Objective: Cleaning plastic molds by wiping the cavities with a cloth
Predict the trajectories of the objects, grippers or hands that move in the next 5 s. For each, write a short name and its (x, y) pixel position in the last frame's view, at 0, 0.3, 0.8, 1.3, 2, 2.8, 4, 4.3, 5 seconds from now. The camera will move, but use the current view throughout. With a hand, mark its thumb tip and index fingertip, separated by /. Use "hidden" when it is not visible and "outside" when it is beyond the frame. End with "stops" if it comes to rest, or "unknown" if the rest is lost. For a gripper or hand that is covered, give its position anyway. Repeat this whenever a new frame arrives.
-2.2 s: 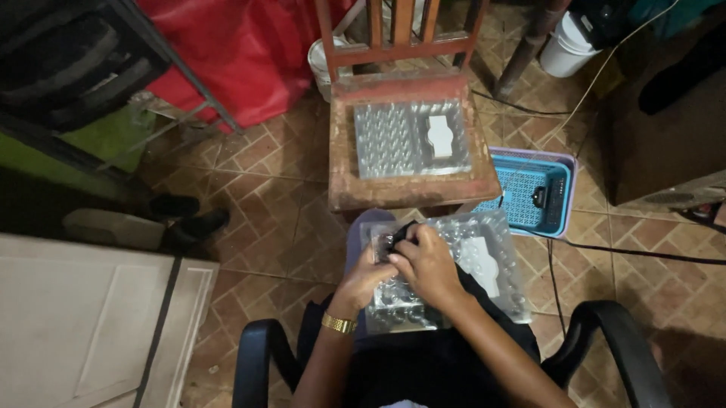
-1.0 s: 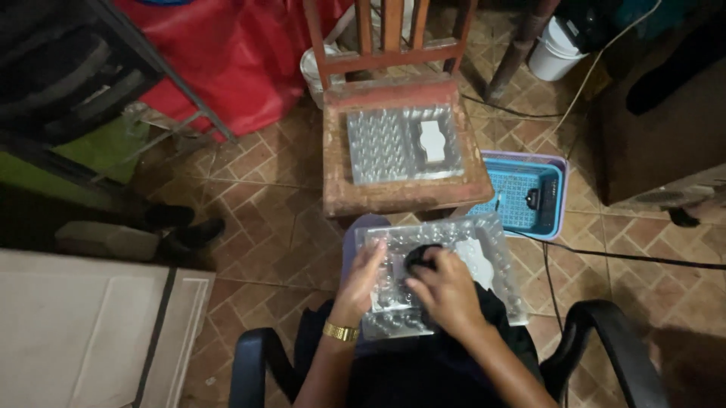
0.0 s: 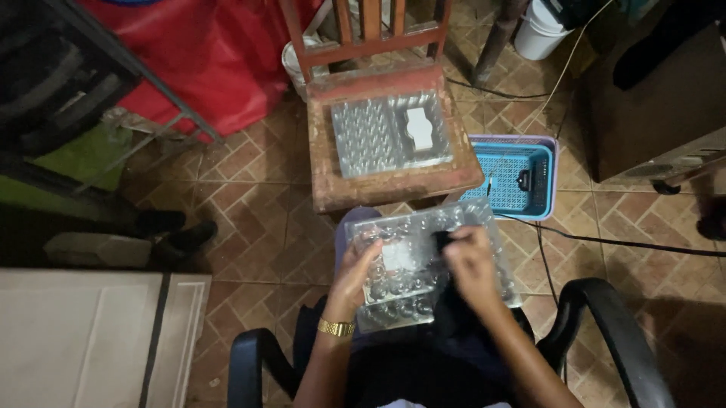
clear plastic mold with white label: (408, 256) (408, 257) (409, 257) (408, 257) (408, 255) (404, 256) (400, 258) (401, 260) (387, 196)
black cloth: (451, 289) (451, 288) (470, 290) (463, 296) (461, 293) (453, 288) (448, 294) (451, 295) (431, 284)
left hand: (386, 237)/(376, 232) (387, 239)/(377, 235) (381, 237)/(372, 233) (383, 236)/(373, 235) (379, 237)/(371, 233) (385, 235)/(373, 231) (383, 231)/(373, 227) (378, 232)/(371, 228) (312, 233)/(346, 206)
right hand: (449, 248)/(449, 257) (437, 260)/(439, 259) (484, 244)/(479, 254) (459, 245)/(458, 244) (472, 258)/(465, 262) (415, 281)/(422, 271) (382, 291)/(389, 280) (401, 277)/(400, 278) (395, 312)/(396, 288)

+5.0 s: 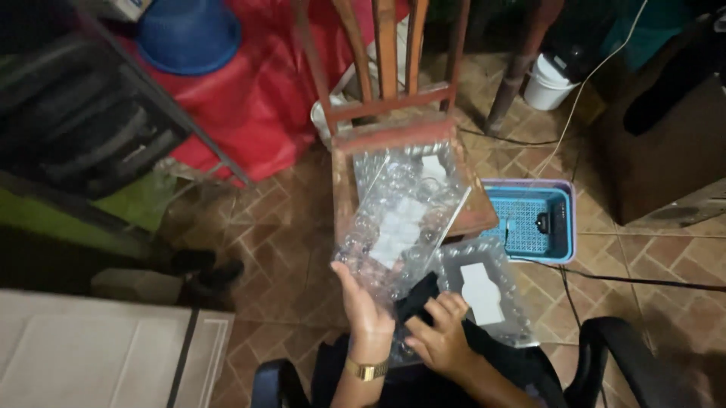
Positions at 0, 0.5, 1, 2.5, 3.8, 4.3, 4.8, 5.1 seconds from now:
clear plastic mold with white label: (399, 232) (415, 236) (417, 249) (428, 215) (437, 281) (460, 279) (448, 311) (443, 236)
black cloth: (442, 317) (450, 267) (470, 284) (480, 320) (486, 299) (491, 295) (487, 338) (493, 323)
left hand: (332, 264)/(363, 241) (351, 263)/(380, 248) (356, 270)/(382, 257) (367, 244)/(396, 234) (401, 264)/(400, 242) (428, 320)/(428, 254) (390, 330)/(424, 265) (337, 251)/(358, 218)
right hand: (409, 344)/(410, 321) (437, 301)/(435, 270) (471, 261)/(469, 239) (430, 329)/(425, 308) (500, 260)/(508, 238) (550, 254)/(504, 241) (503, 293)/(485, 289) (543, 249)/(527, 253)

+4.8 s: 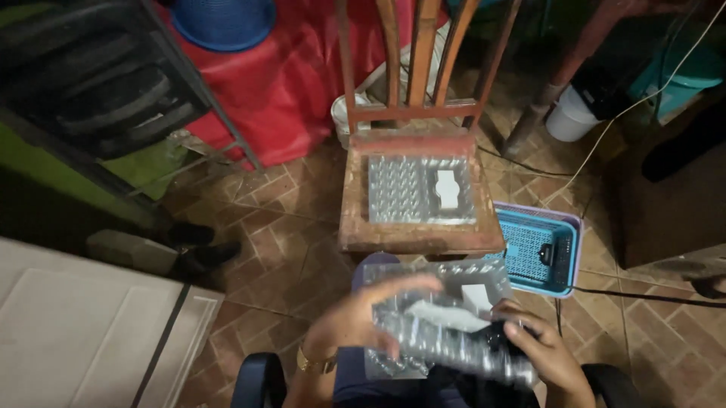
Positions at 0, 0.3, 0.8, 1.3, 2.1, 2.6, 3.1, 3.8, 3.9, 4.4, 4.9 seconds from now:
clear plastic mold with white label: (451, 338) (454, 259) (453, 259) (432, 165) (426, 179) (423, 182) (423, 185) (421, 193) stops
clear plastic mold with white label: (437, 306) (437, 306) (437, 306) (437, 306) (437, 306) (437, 306) (437, 306) (436, 319) (437, 321) (438, 324) (425, 345)
black cloth: (482, 368) (489, 352) (481, 347) (456, 331) (452, 323) (451, 323) (450, 324) (474, 355) (480, 364) outside (468, 370)
left hand: (394, 354)/(436, 288) (346, 257)/(370, 225) (386, 264)/(390, 243) (397, 162)/(403, 151) (396, 169)/(387, 165) (389, 172)/(375, 165) (375, 193)/(368, 186) (360, 259)/(367, 260) (362, 264)/(365, 264) (375, 276)/(368, 266) (374, 279)/(358, 279)
right hand: (506, 324)/(487, 317) (553, 287)/(535, 287) (538, 278)/(516, 273) (456, 304)/(449, 297) (451, 298)/(442, 296) (450, 297)/(439, 296) (450, 298)/(441, 295) (496, 313)/(495, 310) (541, 321)/(532, 326) outside/(632, 390) (473, 327)/(489, 296)

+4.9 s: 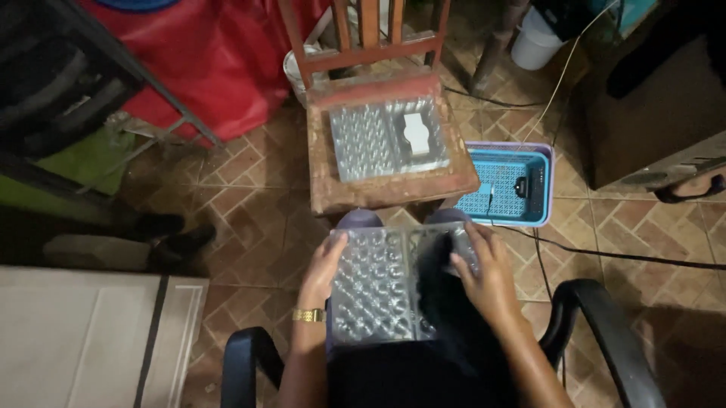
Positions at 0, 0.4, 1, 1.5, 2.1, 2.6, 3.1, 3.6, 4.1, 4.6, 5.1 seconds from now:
clear plastic mold with white label: (411, 283) (432, 286) (431, 267) (421, 271) stops
black cloth: (451, 297) (465, 300) (473, 291) (461, 302) (467, 303) (461, 292) (459, 293) (467, 320) (455, 298) (472, 321) (453, 322)
left hand: (349, 227)/(336, 231) (377, 258)/(382, 243) (367, 243)/(369, 241) (367, 243)/(369, 244) (367, 245)/(370, 249) (367, 246)/(370, 247) (366, 245)/(371, 247) (365, 249)/(368, 246) (364, 250)/(361, 250) (366, 253)/(364, 250) (366, 248)/(370, 249)
right hand: (453, 257)/(465, 224) (436, 284)/(432, 254) (459, 249)/(456, 226) (432, 290)/(431, 267) (455, 263)/(441, 250) (465, 236)/(458, 229) (454, 245)/(441, 229) (473, 313)/(468, 289) (438, 263)/(436, 239) (475, 303)/(473, 280) (436, 323)/(436, 302)

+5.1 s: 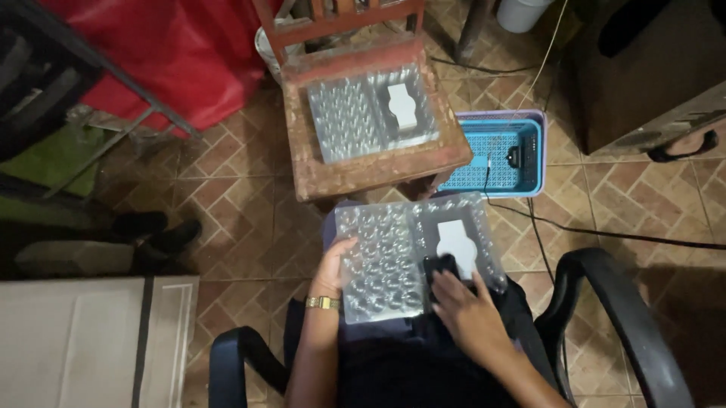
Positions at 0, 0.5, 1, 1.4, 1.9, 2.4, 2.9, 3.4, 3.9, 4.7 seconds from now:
black cloth: (451, 306) (465, 288) (465, 288) (465, 310) (467, 312) (538, 343) (544, 325) (546, 329) (547, 333) (469, 310)
right hand: (434, 309)/(432, 288) (439, 235)/(441, 214) (450, 234)/(451, 215) (465, 296)/(468, 283) (449, 317)/(442, 304) (594, 398)/(566, 328) (573, 389)/(569, 377) unknown

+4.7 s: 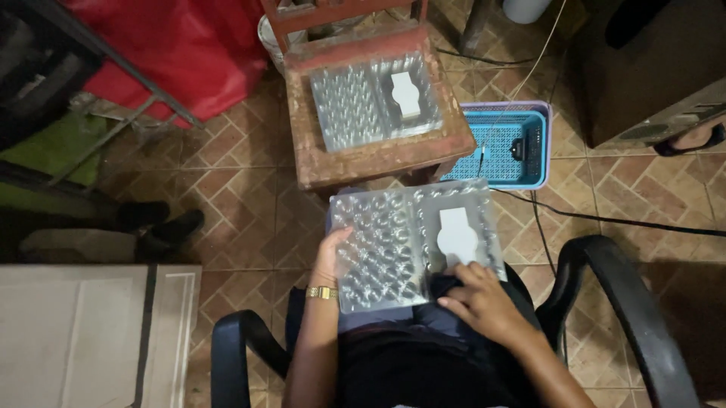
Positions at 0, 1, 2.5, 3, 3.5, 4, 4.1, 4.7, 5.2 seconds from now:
clear plastic mold with white label: (415, 245) (413, 249) (413, 249) (419, 244) (424, 241) (438, 247) (436, 246) (434, 249) (431, 249)
black cloth: (471, 297) (467, 288) (481, 277) (475, 291) (480, 262) (466, 258) (462, 258) (462, 254) (464, 248)
left hand: (347, 232)/(352, 228) (346, 230)/(348, 231) (351, 232)/(355, 229) (352, 224)/(356, 218) (361, 225)/(360, 224) (373, 243)/(370, 227) (372, 242)/(370, 224) (371, 240)/(372, 224) (374, 237)/(376, 216)
right hand: (439, 303)/(451, 308) (434, 293)/(450, 294) (468, 251)/(478, 248) (455, 297)/(463, 291) (483, 231)/(481, 217) (431, 216)/(427, 220) (429, 211)/(427, 217) (419, 209)/(426, 208) (426, 206)/(432, 216)

